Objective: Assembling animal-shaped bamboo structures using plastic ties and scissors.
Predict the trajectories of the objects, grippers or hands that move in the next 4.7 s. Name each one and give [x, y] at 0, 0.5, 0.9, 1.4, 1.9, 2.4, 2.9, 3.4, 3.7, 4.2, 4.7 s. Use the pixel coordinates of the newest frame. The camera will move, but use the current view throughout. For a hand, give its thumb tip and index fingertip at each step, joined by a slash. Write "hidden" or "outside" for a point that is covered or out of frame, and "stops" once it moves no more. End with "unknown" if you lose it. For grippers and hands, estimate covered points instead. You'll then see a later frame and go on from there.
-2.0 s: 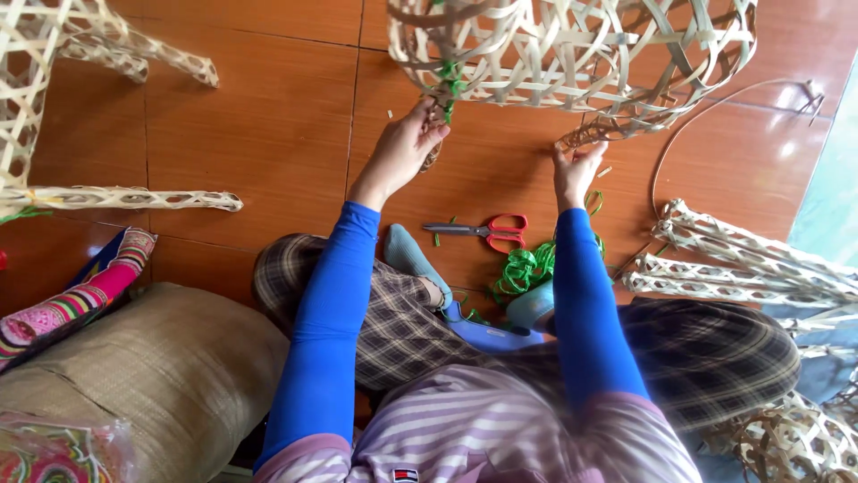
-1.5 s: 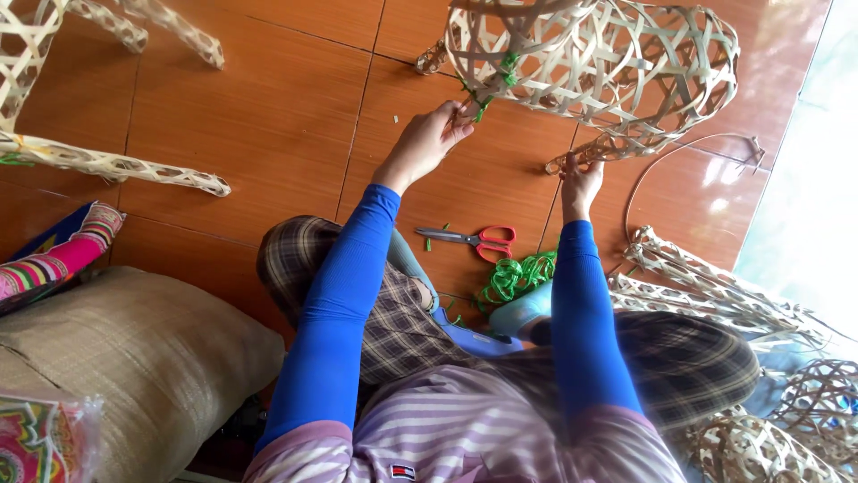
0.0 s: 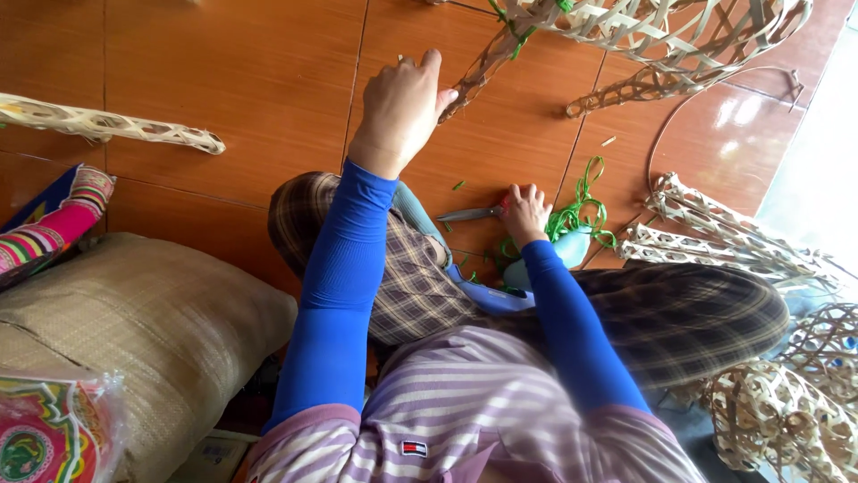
red-handled scissors: [489, 211] [486, 209] [509, 173] stops
bundle of green plastic ribbon: [570, 219] [570, 219] [570, 219] [570, 219] [547, 215] [542, 263] stops
green plastic tie strand: hidden hidden hidden hidden hidden hidden [522, 141] [505, 118] [513, 110] [566, 186] [550, 92]
left hand: [455, 92]/[428, 70] [456, 100]/[434, 78] [456, 98]/[437, 69] [450, 101]/[436, 68] [486, 146]/[474, 128] [486, 125]/[482, 93] [515, 142]/[517, 136] [478, 107]/[474, 105] [449, 80]/[446, 87] [458, 120]/[450, 110] [552, 45]/[556, 27]
right hand: [503, 208]/[513, 187] [490, 205]/[488, 194] [525, 150]/[526, 146] [515, 198]/[524, 196] [514, 163]/[509, 154] [464, 256]/[469, 254] [532, 147]/[530, 164] [652, 139]/[640, 144] [693, 136]/[690, 149] [707, 156]/[690, 155] [567, 108]/[569, 102]

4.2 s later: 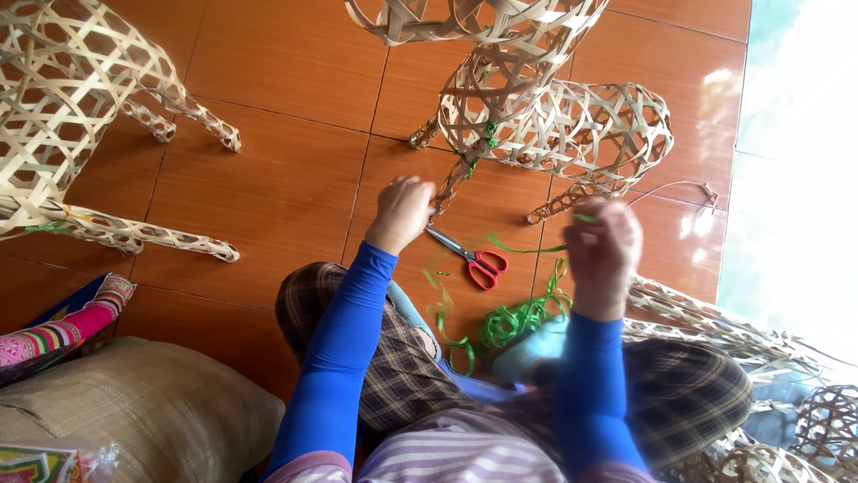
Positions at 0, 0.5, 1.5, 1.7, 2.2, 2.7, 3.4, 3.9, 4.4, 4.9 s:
woven bamboo animal frame: [543, 114] [543, 114] [598, 115] [594, 118] [570, 118] [564, 117] [555, 120] [549, 119] [554, 113] [554, 120]
green plastic tie strand: [516, 248] [495, 178] [509, 141] [509, 140] [505, 152] [512, 129] [498, 130] stops
left hand: [433, 207]/[426, 199] [490, 146]/[492, 135] [503, 135]/[509, 126] [501, 133]/[507, 124] [494, 126]/[500, 124] [494, 124]/[498, 117] [487, 127]/[493, 112] [479, 117]/[484, 105] [479, 141]/[467, 131] [474, 144]/[472, 137]
right hand: [615, 219]/[604, 219] [511, 191]/[512, 186] [501, 144]/[502, 131] [501, 142]/[501, 131] [526, 170]/[515, 154] [527, 137]/[529, 143] [492, 136]/[488, 146] [495, 131]/[487, 139] [496, 131]/[486, 129] [491, 133]/[482, 139]

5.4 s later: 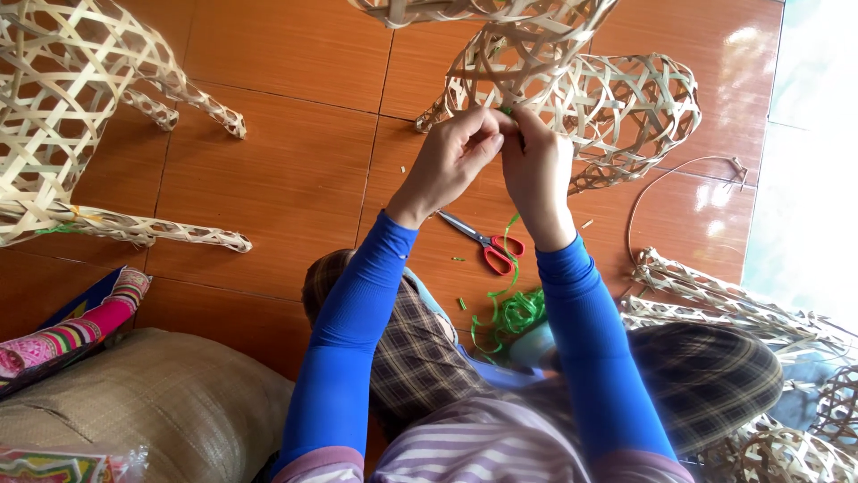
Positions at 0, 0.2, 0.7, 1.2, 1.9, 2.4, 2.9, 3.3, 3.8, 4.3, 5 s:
woven bamboo animal frame: [570, 97] [571, 96] [579, 110] [606, 118] [676, 125] [654, 121] [662, 122] [685, 122] [656, 139] [621, 149] [567, 143]
green plastic tie strand: [507, 111] [514, 125] [500, 177] [510, 178] [470, 164] [476, 166] [498, 167] [542, 132] [538, 124] [503, 173] [512, 201]
left hand: [498, 135]/[495, 138] [506, 129]/[502, 127] [518, 143]/[514, 136] [514, 141]/[524, 133] [550, 138]/[516, 140] [520, 128]/[513, 132] [532, 140]/[517, 133] [527, 138]/[526, 132] [522, 126]/[524, 122] [498, 152]/[501, 141] [481, 211]/[450, 206]
right hand: [508, 125]/[505, 112] [529, 143]/[529, 106] [529, 132]/[528, 122] [532, 140]/[539, 106] [540, 115]/[559, 99] [539, 127]/[547, 113] [531, 169]/[549, 148] [567, 137]/[586, 106] [524, 182]/[536, 154] [510, 168]/[503, 161] [525, 140]/[535, 160]

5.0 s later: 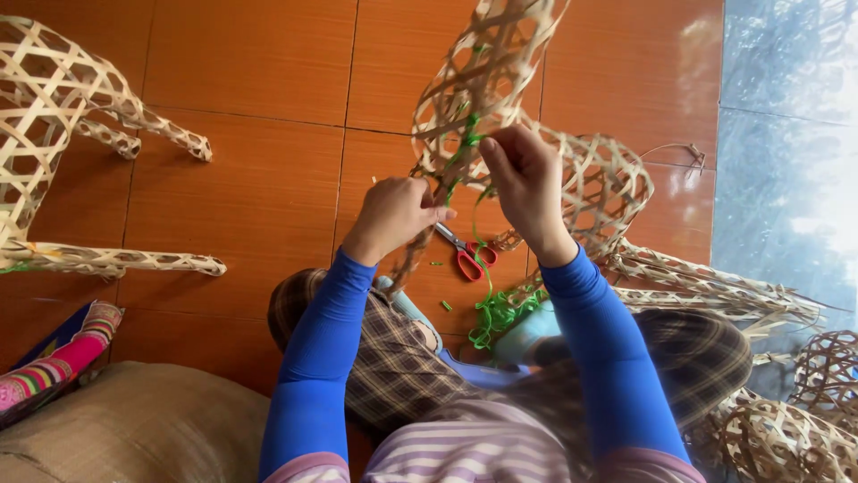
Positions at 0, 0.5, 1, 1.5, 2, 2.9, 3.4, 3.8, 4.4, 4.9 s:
woven bamboo animal frame: [523, 141] [524, 97] [528, 107] [489, 96] [489, 96] [489, 96] [511, 103] [560, 118] [551, 116] [547, 121]
red-handled scissors: [463, 248] [463, 248] [466, 242] [495, 240] [451, 180] [456, 245] [457, 253] stops
green plastic tie strand: [480, 201] [422, 163] [454, 188] [430, 211] [430, 211] [432, 120] hidden hidden hidden hidden
left hand: [453, 214]/[422, 212] [437, 155]/[432, 150] [445, 156]/[429, 124] [425, 124]/[424, 127] [428, 121]/[426, 127] [403, 163]/[384, 136] [479, 181]/[468, 178] [459, 169]/[448, 130] [441, 142]/[439, 132] [440, 126]/[446, 112]
right hand: [484, 141]/[497, 160] [431, 218]/[421, 198] [473, 275]/[467, 251] [492, 257]/[493, 248] [484, 206]/[474, 194] [455, 267]/[468, 251] [452, 201]/[465, 174] [534, 172]/[536, 155] [539, 159]/[553, 137] [582, 194]/[598, 175]

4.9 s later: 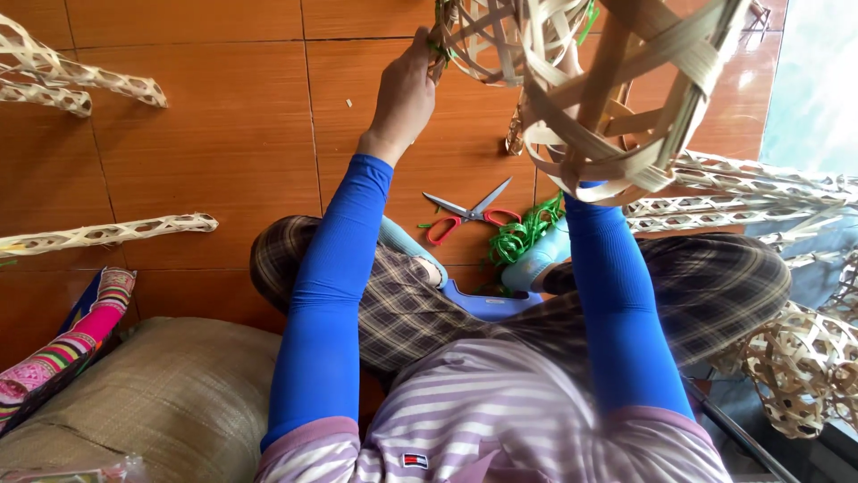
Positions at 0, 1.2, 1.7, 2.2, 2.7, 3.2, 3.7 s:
woven bamboo animal frame: [563, 54] [555, 65] [512, 54] [484, 69] [535, 55] [534, 54] [542, 41]
left hand: [430, 62]/[435, 42] [439, 54]/[425, 27] [420, 68]/outside [443, 72]/[406, 1] [428, 77]/[420, 42] [416, 77]/[415, 42] [427, 95]/[428, 73]
right hand: [597, 134]/[618, 110] [646, 72]/[670, 53] [780, 34]/outside unknown

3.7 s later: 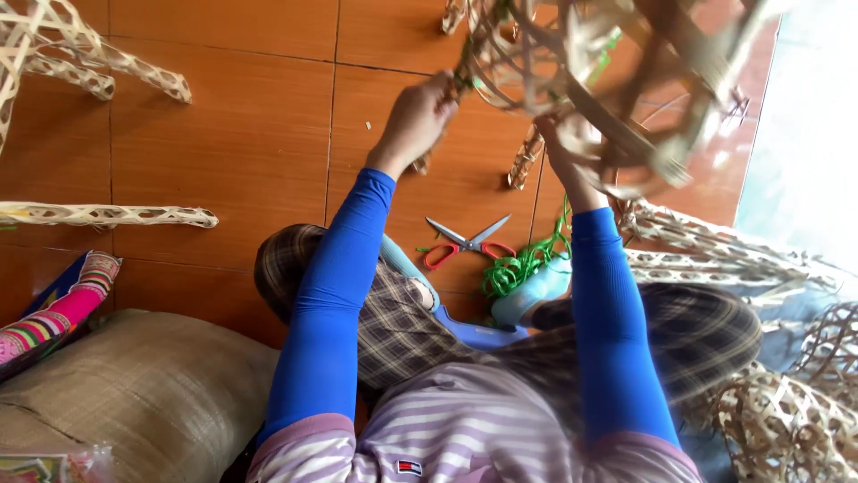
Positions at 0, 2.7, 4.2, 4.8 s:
woven bamboo animal frame: [570, 60] [483, 134] stops
bundle of green plastic ribbon: [520, 268] [494, 266] [688, 233] [688, 233]
right hand: [568, 111]/[559, 103] [482, 248]/[486, 247] [603, 200]/[603, 200] [494, 224]/[502, 224]

